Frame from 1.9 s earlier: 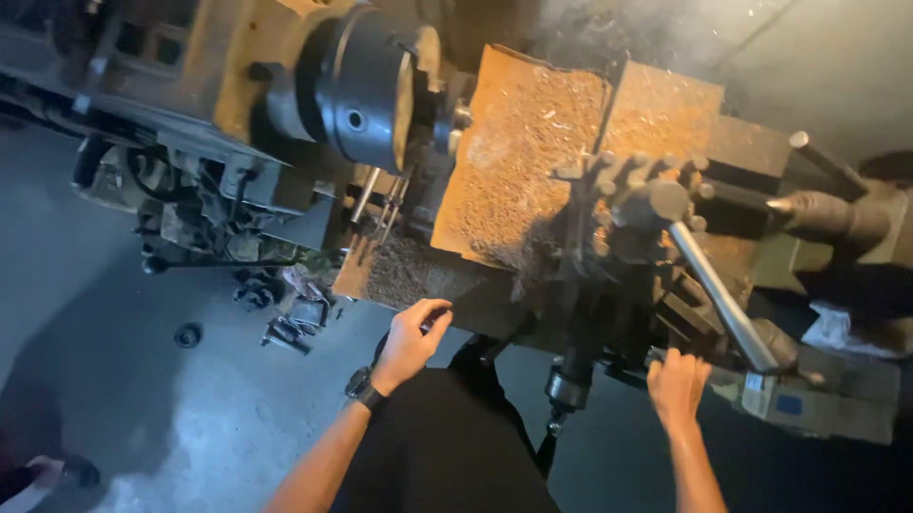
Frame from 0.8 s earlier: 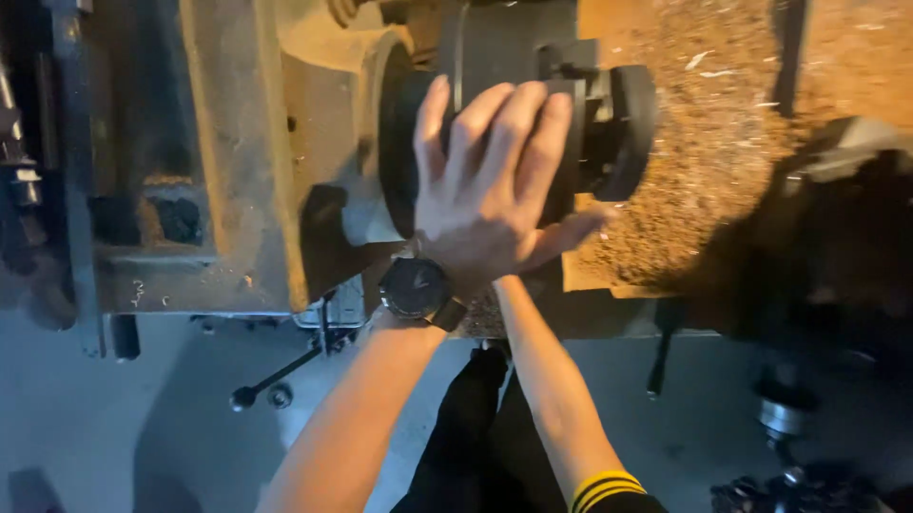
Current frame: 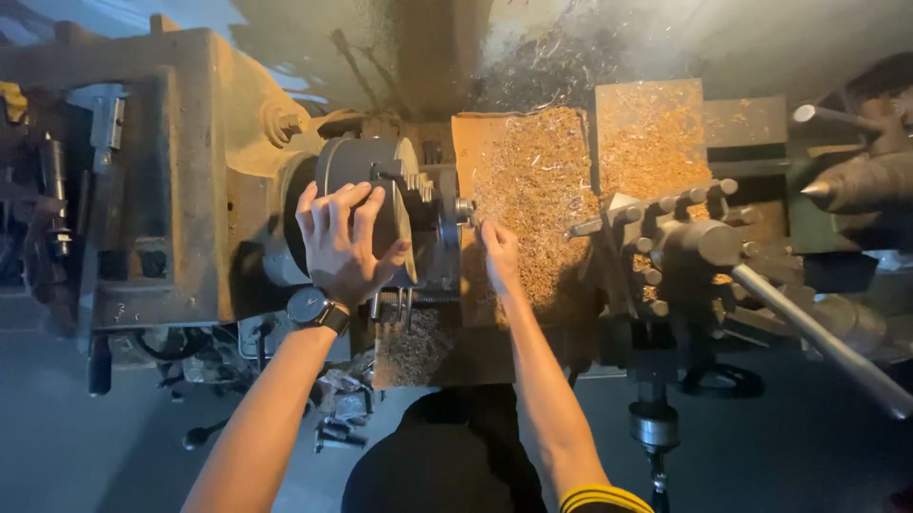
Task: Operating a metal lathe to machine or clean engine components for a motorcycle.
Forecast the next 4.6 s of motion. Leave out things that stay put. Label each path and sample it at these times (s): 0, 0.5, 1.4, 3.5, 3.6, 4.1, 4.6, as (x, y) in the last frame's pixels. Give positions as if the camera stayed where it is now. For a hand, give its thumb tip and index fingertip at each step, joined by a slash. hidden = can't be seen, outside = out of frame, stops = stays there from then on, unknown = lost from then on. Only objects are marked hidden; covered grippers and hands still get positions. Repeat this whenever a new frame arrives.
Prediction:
round steel lathe chuck: (367, 211) (367, 207) (368, 208) (443, 224) stops
cross-slide crank handle with silver dial: (656, 459) (656, 459) (656, 459) (656, 459) (656, 459) (654, 469) (632, 455)
black carriage handwheel: (722, 382) (722, 382) (722, 382) (722, 382) (719, 381) (751, 397) (731, 388)
short black switch lever: (262, 346) (262, 346) hidden (290, 339) (308, 341) hidden hidden
left hand: (412, 235)/(376, 191) (411, 233)/(377, 188) (396, 189)/(366, 156) (297, 343)/(287, 361) (330, 351)/(320, 370) (666, 492)/(626, 470) (626, 487)/(618, 482)
right hand: (489, 220)/(476, 227) (477, 222)/(470, 218) (426, 314)/(429, 306) unknown

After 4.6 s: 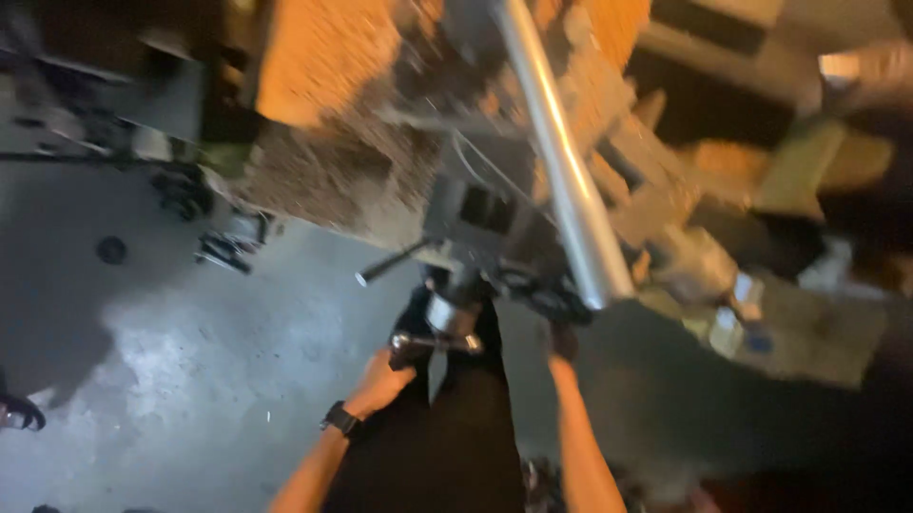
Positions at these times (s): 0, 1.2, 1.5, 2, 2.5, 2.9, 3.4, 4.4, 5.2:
cross-slide crank handle with silver dial: (437, 341) (427, 340) (427, 335) (429, 332) (426, 330) (424, 329) (422, 328) (423, 328) (409, 342)
black carriage handwheel: (548, 301) (527, 300) (523, 299) (521, 313) (532, 312) (529, 302) (534, 310) (524, 303) (507, 346)
left hand: (416, 367)/(414, 361) (408, 349)/(402, 321) (417, 351)/(405, 316) (420, 340)/(389, 316) (421, 342)/(395, 331) (424, 345)/(394, 335) (426, 344)/(397, 341) (422, 346)/(392, 344) (539, 310)/(491, 313)
right hand: (539, 321)/(536, 329) (486, 314)/(492, 322) (536, 336)/(541, 343) (551, 306)/(556, 311) (568, 296)/(571, 294) (563, 294)/(569, 291) (567, 295)/(570, 294) (568, 287)/(563, 280) (559, 317)/(560, 302)

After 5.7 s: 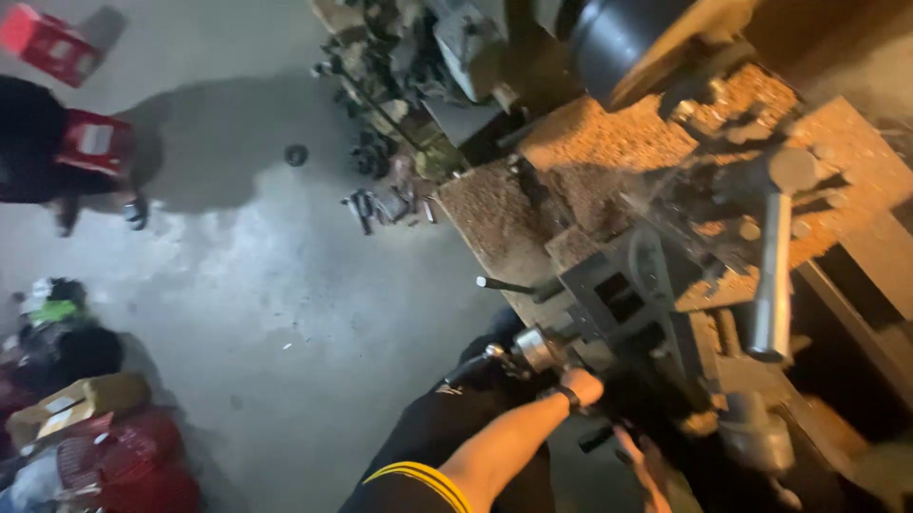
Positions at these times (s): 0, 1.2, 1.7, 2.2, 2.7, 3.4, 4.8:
black carriage handwheel: (606, 405) (602, 397) (607, 386) (603, 389) (596, 380) (603, 383) (604, 386)
left hand: (582, 378)/(573, 373) (582, 361)/(570, 360) (601, 376)/(574, 354) (586, 367)/(573, 369) (584, 371)/(571, 371) (606, 386)/(577, 359) (519, 348)/(517, 327)
right hand: (616, 444)/(629, 448) (614, 419)/(631, 414) (608, 397)/(626, 398) (607, 405)/(630, 413) (605, 401)/(622, 400) (606, 399)/(625, 408) (603, 402)/(625, 408)

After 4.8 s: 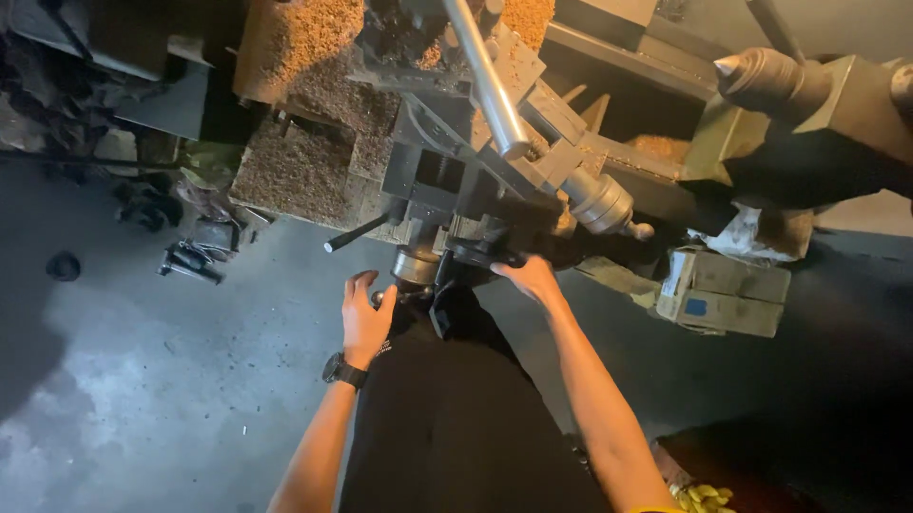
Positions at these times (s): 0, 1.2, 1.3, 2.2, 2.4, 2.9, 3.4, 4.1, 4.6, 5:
left hand: (391, 288)/(376, 273) (404, 292)/(383, 271) (404, 294)/(383, 270) (403, 299)/(379, 267) (402, 300)/(380, 269) (403, 299)/(385, 272) (402, 298)/(389, 284) (405, 298)/(392, 292) (480, 278)/(476, 257) (486, 269)/(471, 268)
right hand: (495, 269)/(515, 258) (468, 261)/(502, 269) (467, 260)/(501, 267) (462, 257)/(496, 262) (460, 255)/(493, 258) (462, 254)/(494, 254) (470, 240)/(496, 250) (520, 257)/(523, 264) (531, 255)/(530, 256) (529, 259)/(523, 247)

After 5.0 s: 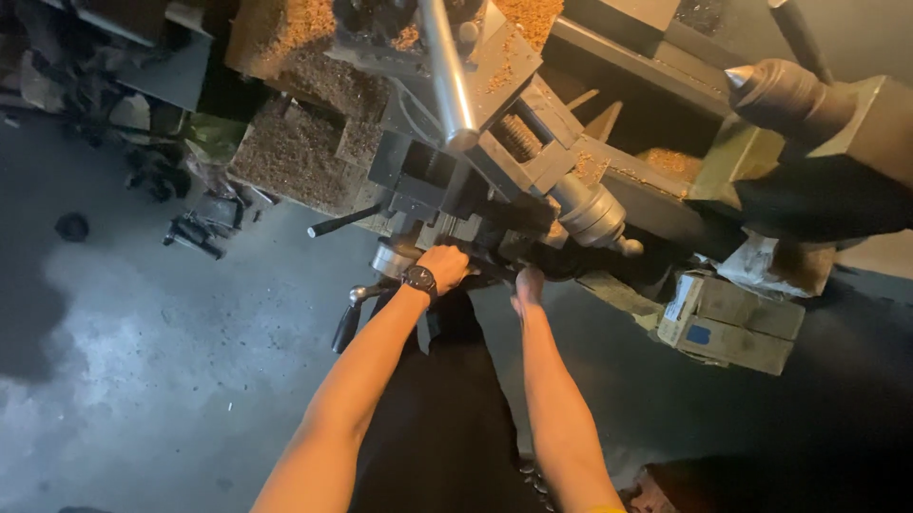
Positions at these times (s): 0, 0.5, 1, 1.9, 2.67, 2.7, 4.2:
left hand: (474, 273)/(459, 271) (492, 277)/(486, 267) (476, 277)/(460, 272) (490, 282)/(482, 270) (494, 284)/(487, 270) (498, 285)/(489, 272) (506, 286)/(511, 271)

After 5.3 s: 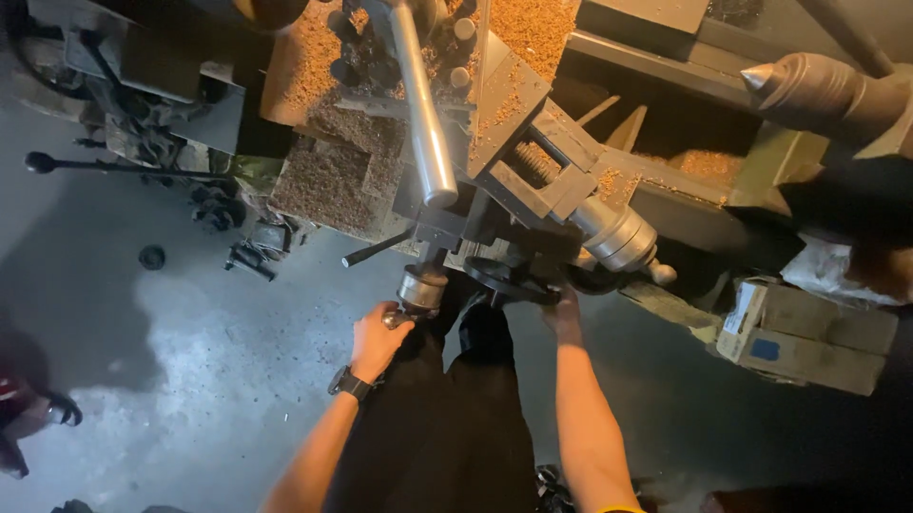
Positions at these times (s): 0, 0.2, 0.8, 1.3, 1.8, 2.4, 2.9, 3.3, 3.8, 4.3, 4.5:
left hand: (410, 322)/(395, 304) (408, 320)/(396, 309) (409, 320)/(400, 316) (439, 320)/(420, 298) (517, 275)/(511, 293) (493, 271)/(496, 280) (514, 280)/(490, 290) (491, 270)/(493, 282) (507, 279)/(500, 293) (492, 275)/(483, 287) (487, 270)/(481, 286)
right hand: (547, 282)/(548, 270) (536, 289)/(541, 276) (553, 282)/(547, 275) (530, 300)/(551, 293) (514, 294)/(528, 284) (525, 306)/(548, 293) (505, 298)/(521, 295) (525, 307)/(546, 286) (507, 299)/(523, 291) (520, 307)/(540, 291) (524, 312)/(554, 294)

